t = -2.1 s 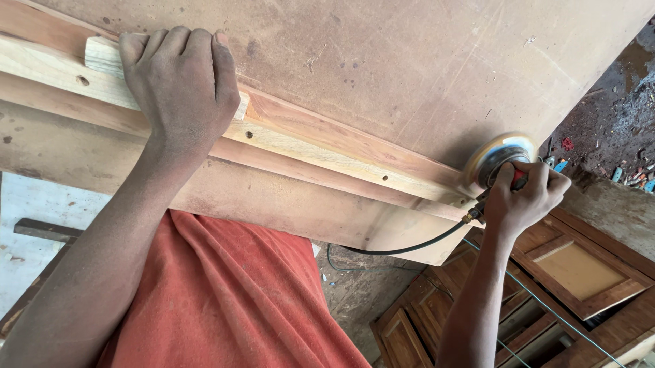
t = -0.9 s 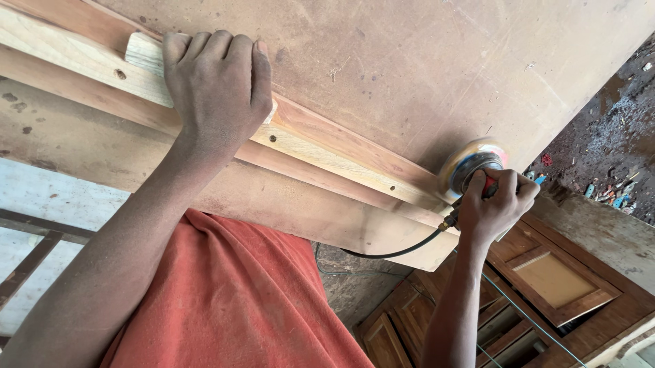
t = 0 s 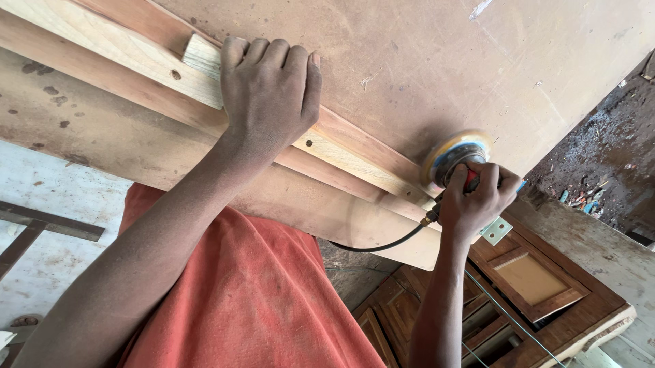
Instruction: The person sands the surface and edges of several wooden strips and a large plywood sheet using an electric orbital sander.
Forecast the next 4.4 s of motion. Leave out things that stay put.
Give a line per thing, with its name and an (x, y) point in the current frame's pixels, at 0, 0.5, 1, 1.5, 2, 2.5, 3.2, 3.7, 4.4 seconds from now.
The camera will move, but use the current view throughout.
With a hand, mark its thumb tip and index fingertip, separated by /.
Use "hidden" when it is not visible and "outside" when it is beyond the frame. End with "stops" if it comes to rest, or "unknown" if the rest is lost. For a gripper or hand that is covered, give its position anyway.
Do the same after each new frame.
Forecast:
orbital sander with blue disc: (457, 167) (438, 151) (416, 131) (387, 109) (361, 90) (358, 86) (417, 141) (438, 160) (434, 206)
left hand: (311, 59)/(300, 68) (321, 57)/(303, 71) (317, 54)/(300, 65) (314, 52)/(296, 63) (309, 54)/(295, 20) (316, 57)/(298, 5) (321, 58)/(302, 23) (273, 38)/outside (253, 121)/(262, 74)
right hand: (464, 172)/(469, 173) (444, 156)/(446, 155) (424, 136)/(425, 137) (394, 117)/(396, 113) (363, 97)/(365, 94) (355, 95)/(357, 90) (427, 146)/(429, 145) (447, 165)/(451, 166) (441, 205)/(451, 208)

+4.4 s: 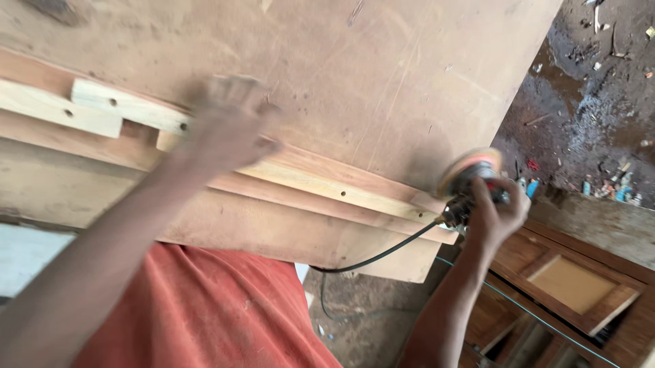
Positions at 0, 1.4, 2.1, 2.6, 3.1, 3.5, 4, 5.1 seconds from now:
orbital sander with blue disc: (474, 184) (384, 305) (458, 247) (370, 171) (313, 121) (327, 133) (435, 165) (421, 156)
left hand: (282, 150)/(280, 108) (353, 203)/(377, 170) (219, 139)/(209, 98) (185, 84)/(162, 75) (176, 63)/(168, 64) (182, 72)/(175, 79) (193, 78)/(184, 79) (310, 165)/(269, 101)
right hand: (481, 181)/(492, 181) (401, 312)/(407, 306) (463, 242)/(459, 227) (360, 160)/(356, 160) (306, 107)/(311, 116) (316, 115)/(322, 125) (418, 150)/(426, 160) (405, 139)/(412, 149)

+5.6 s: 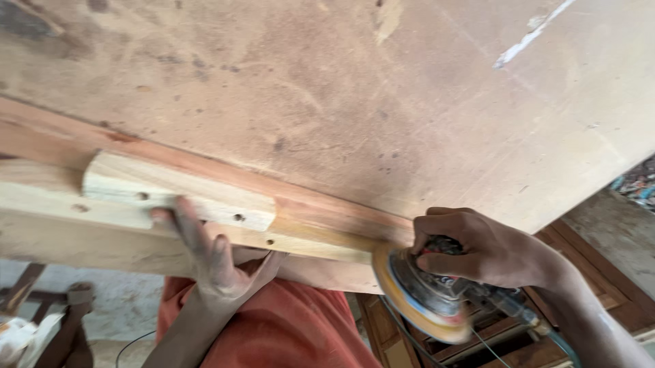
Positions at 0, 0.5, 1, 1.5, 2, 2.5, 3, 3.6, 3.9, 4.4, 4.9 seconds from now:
orbital sander with blue disc: (430, 283) (371, 280) (483, 299) (557, 301) (543, 301) (525, 302) (435, 263) (478, 269) (546, 309) (596, 291) (437, 191)
left hand: (288, 250)/(219, 239) (309, 240)/(267, 222) (326, 239)/(297, 189) (342, 248)/(298, 198) (327, 232)/(279, 190) (352, 245)/(316, 186) (349, 219)/(326, 179) (346, 225)/(315, 161) (375, 232)/(331, 176) (382, 209)/(354, 167) (261, 191)/(153, 95)
right hand: (429, 265)/(434, 267) (368, 256)/(376, 251) (477, 275)/(476, 275) (541, 275)/(549, 282) (528, 274)/(536, 284) (515, 279)/(528, 285) (430, 239)/(443, 241) (471, 246)/(475, 248) (538, 285)/(548, 291) (591, 270)/(581, 265) (436, 157)/(420, 159)

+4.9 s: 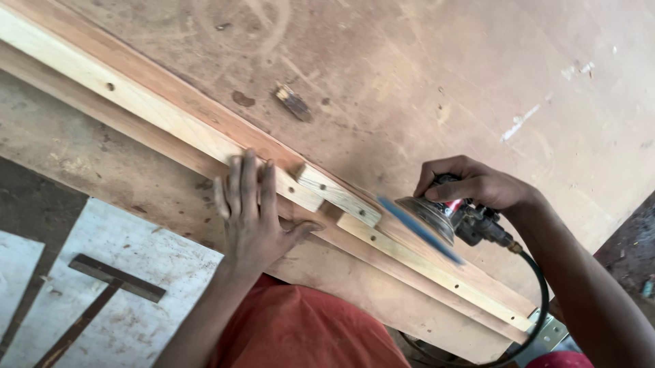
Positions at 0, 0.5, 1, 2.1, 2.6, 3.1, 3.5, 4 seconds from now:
orbital sander with blue disc: (434, 219) (401, 193) (379, 158) (366, 149) (399, 171) (340, 142) (394, 197) (327, 165)
left hand: (318, 222)/(260, 160) (314, 205)/(282, 147) (323, 199)/(295, 144) (314, 186)/(298, 140) (313, 188)/(295, 137) (304, 187)/(211, 128) (263, 162)/(133, 101) (271, 163)/(142, 106)
right hand: (430, 195)/(420, 200) (387, 170)/(387, 182) (364, 131)/(375, 147) (354, 120)/(374, 134) (384, 143)/(401, 155) (324, 107)/(335, 123) (375, 167)/(386, 179) (312, 131)/(325, 144)

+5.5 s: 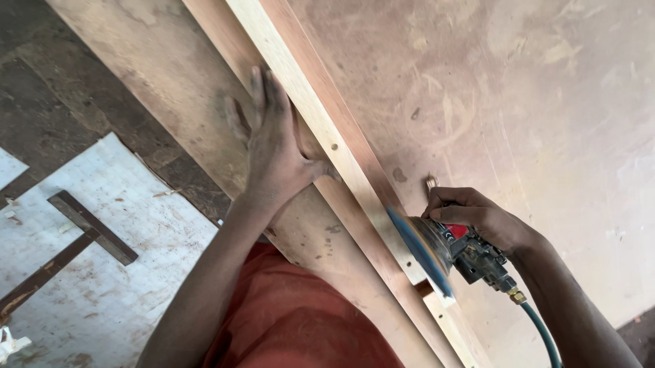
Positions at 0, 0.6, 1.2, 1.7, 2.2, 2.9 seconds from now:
orbital sander with blue disc: (438, 246) (443, 246) (422, 218) (405, 163) (384, 116) (374, 38)
left hand: (345, 163)/(263, 75) (352, 175)/(282, 84) (346, 175)/(286, 86) (343, 171)/(293, 81) (297, 120)/outside (283, 68)/outside
right hand: (434, 218)/(432, 228) (439, 216)/(441, 226) (422, 187)/(424, 199) (411, 130)/(401, 128) (391, 75)/(385, 86) outside/(366, 22)

